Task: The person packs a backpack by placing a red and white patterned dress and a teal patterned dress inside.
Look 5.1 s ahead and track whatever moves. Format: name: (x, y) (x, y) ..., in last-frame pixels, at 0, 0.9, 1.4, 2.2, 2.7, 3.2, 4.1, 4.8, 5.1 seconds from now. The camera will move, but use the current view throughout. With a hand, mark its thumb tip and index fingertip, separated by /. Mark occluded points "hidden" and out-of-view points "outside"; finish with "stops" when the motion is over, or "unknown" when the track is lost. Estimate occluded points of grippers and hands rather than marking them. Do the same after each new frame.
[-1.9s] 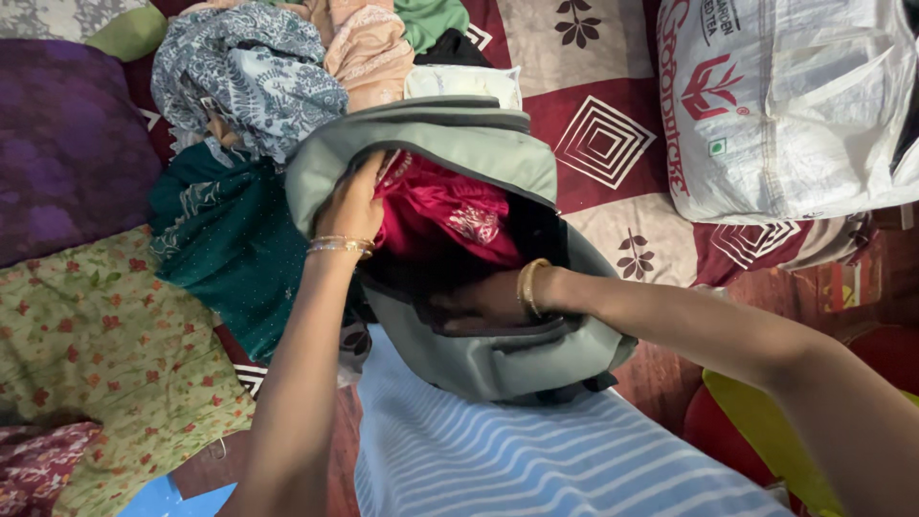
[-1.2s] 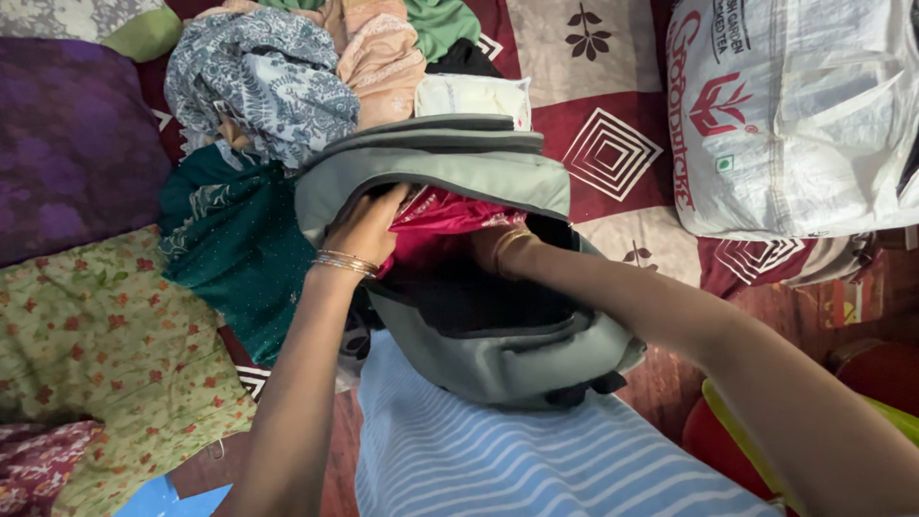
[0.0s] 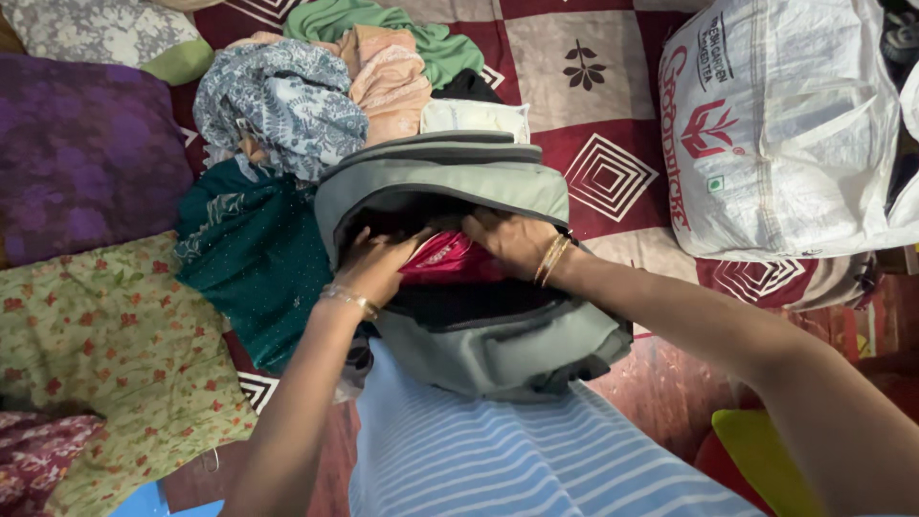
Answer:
grey backpack: (467, 264) (464, 255) (508, 216) stops
red and white patterned dress: (448, 258) (456, 253) (472, 238) stops
teal patterned dress: (256, 258) (256, 258) (256, 258) (293, 270) (294, 267) (307, 263) (288, 265) (278, 308) (305, 289)
left hand: (399, 269)/(431, 227) (429, 357)/(437, 284) (355, 290)/(379, 260) (291, 281)/(253, 237) (289, 268)/(280, 246) (297, 255)/(304, 243) (294, 284)/(298, 256) (282, 351)/(292, 342) (291, 335)/(295, 309)
right hand: (487, 268)/(468, 219) (497, 236)/(481, 156) (399, 246)/(367, 228) (336, 303)/(308, 285) (319, 250)/(291, 230) (348, 247)/(339, 234) (336, 267)/(312, 247) (318, 306)/(304, 291) (338, 298)/(331, 292)

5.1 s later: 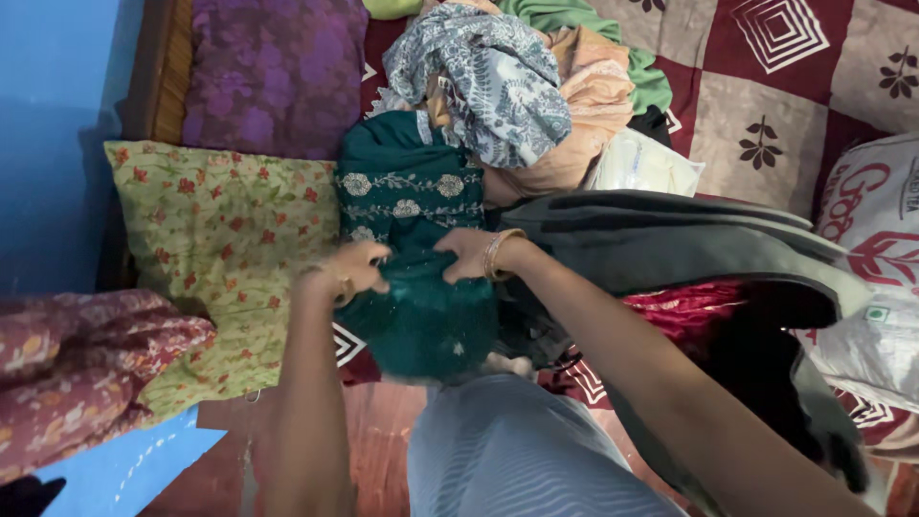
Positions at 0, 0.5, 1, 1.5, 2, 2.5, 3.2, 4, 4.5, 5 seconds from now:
teal patterned dress: (416, 256) (427, 236) (431, 228) (431, 229) (427, 224) (432, 234) (439, 238) (428, 224) (428, 224) (432, 240)
left hand: (387, 295)/(394, 268) (410, 233)/(411, 196) (393, 239)/(384, 179) (410, 229)/(351, 199) (432, 252)/(421, 224) (409, 277)/(397, 237) (381, 214)/(377, 209) (408, 250)/(365, 233) (409, 227)/(361, 186) (393, 216)/(394, 200)
right hand: (450, 281)/(437, 268) (462, 220)/(457, 196) (474, 213)/(460, 198) (473, 201)/(459, 176) (461, 225)/(411, 184) (474, 247)/(451, 236) (459, 192)/(441, 188) (431, 217)/(432, 167) (451, 196)/(429, 178) (447, 199)/(427, 172)

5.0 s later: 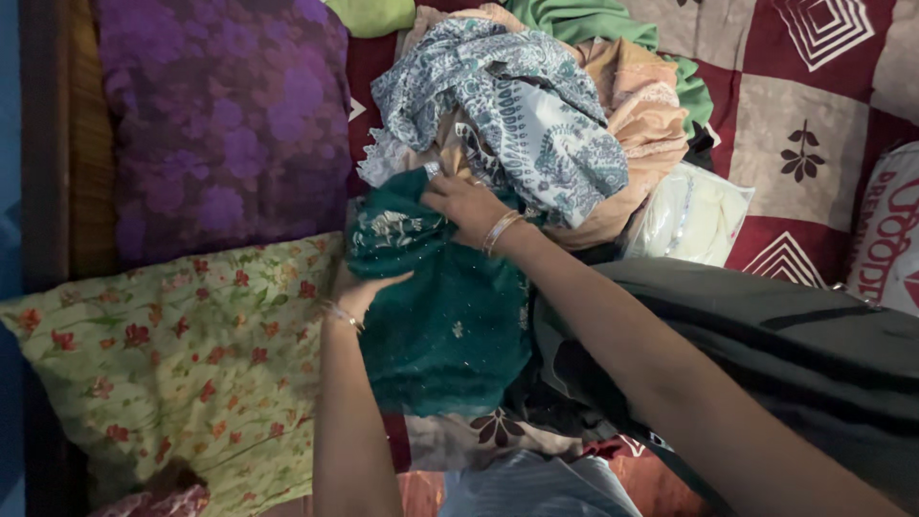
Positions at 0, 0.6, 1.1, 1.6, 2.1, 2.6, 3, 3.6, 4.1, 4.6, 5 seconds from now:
teal patterned dress: (438, 294) (439, 346) (518, 422) (601, 387) (688, 365) (780, 421) (781, 434) (834, 473) (781, 431) (790, 418) (733, 402)
left hand: (386, 259)/(382, 232) (386, 314)/(394, 294) (479, 366)/(482, 299) (414, 282)/(410, 238) (479, 301)/(487, 271) (511, 471)/(581, 347) (707, 481)/(675, 367) outside/(711, 475) (667, 446)/(663, 382) (696, 430)/(698, 354) (735, 467)/(769, 350)
right hand: (450, 235)/(423, 204) (465, 343)/(431, 289) (550, 423)/(540, 376) outside (890, 453)/(911, 360) (890, 448)/outside (855, 462)/(888, 400) outside (913, 464)/(876, 403) (892, 441)/(869, 397) (893, 455)/(849, 414)

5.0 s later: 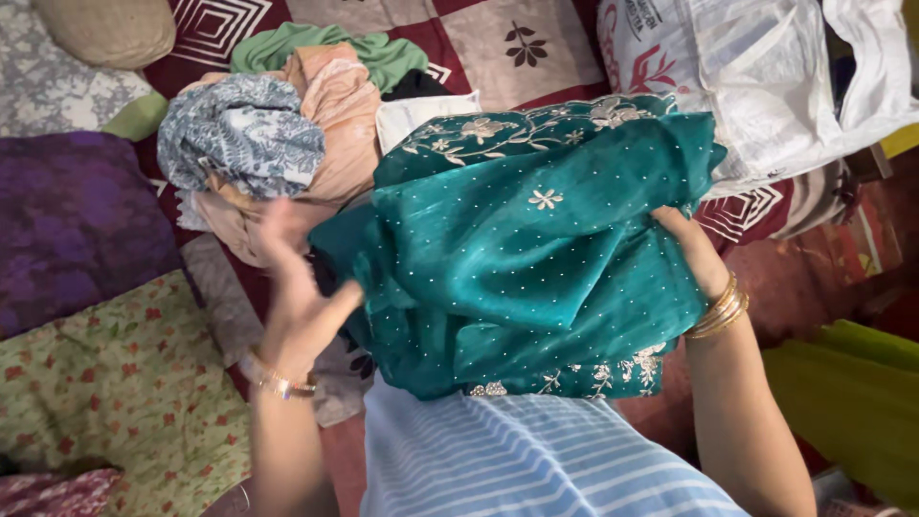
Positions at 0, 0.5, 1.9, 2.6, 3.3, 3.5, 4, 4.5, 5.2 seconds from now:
teal patterned dress: (524, 251) (525, 249) (497, 231) (493, 246) (499, 247) (502, 249) (506, 254) (505, 252) (512, 251)
left hand: (370, 273)/(283, 193) (478, 200)/(505, 136) (519, 344)/(572, 267) (553, 193)/(532, 104) (558, 175)/(553, 133) (574, 196)/(590, 157) (549, 181)/(534, 156) (537, 188)/(521, 112) (530, 274)/(526, 179)
right hand: (656, 208)/(622, 201) (628, 211)/(616, 178) (618, 224)/(664, 148) (594, 233)/(667, 144) (607, 222)/(685, 130) (597, 220)/(688, 119) (658, 228)/(661, 127) (557, 245)/(592, 161) (551, 273)/(555, 208)

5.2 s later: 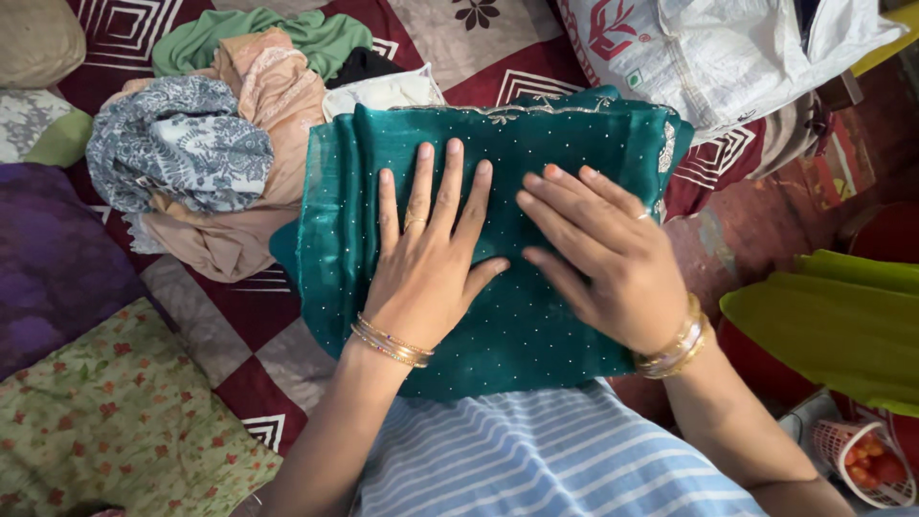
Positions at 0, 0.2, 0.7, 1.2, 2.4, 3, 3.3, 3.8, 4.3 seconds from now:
teal patterned dress: (481, 244) (481, 245) (481, 247) (488, 243) (491, 230) (491, 246) (487, 249) (493, 251) (498, 269)
left hand: (504, 263)/(486, 164) (506, 263)/(486, 166) (499, 262)/(483, 170) (482, 257)/(497, 175) (437, 308)/(486, 278) (446, 269)/(340, 177) (423, 282)/(288, 235) (402, 276)/(365, 226) (402, 307)/(368, 247)
right hand: (525, 265)/(520, 193) (499, 285)/(512, 178) (494, 281)/(507, 175) (500, 283)/(518, 178) (573, 328)/(509, 266) (506, 243)/(535, 106) (499, 222)/(531, 112) (485, 211)/(521, 84) (517, 277)/(504, 176)

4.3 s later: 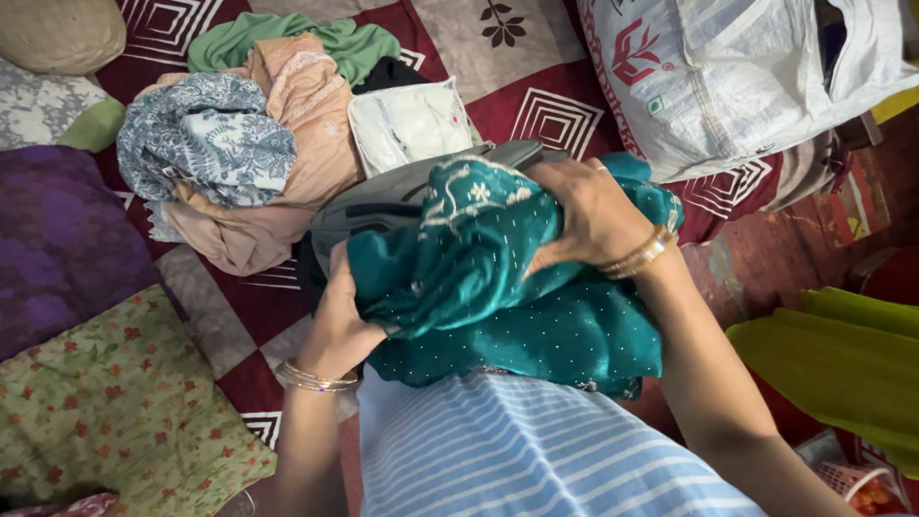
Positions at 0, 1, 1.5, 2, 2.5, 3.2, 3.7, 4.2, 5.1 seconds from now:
grey backpack: (395, 208) (395, 208) (395, 208) (395, 208) (470, 209) (452, 178) (409, 121) (414, 121) (433, 148)
teal patterned dress: (510, 273) (525, 311) (534, 312) (561, 332) (579, 334) (563, 345) (489, 263) (472, 264) (486, 267)
left hand: (414, 304)/(386, 244) (414, 314)/(426, 266) (426, 330)/(444, 307) (432, 273)/(468, 262) (440, 197)/(468, 191) (374, 160)/(405, 123) (398, 159)/(402, 139) (398, 160)/(400, 134) (380, 214)/(392, 180)
right hand: (528, 282)/(521, 184) (570, 316)/(552, 289) (554, 323)/(532, 258) (615, 356)/(558, 306) (626, 361)/(588, 312) (668, 288)/(639, 249) (514, 219)/(503, 188) (477, 200)/(471, 170) (466, 193)/(453, 181)

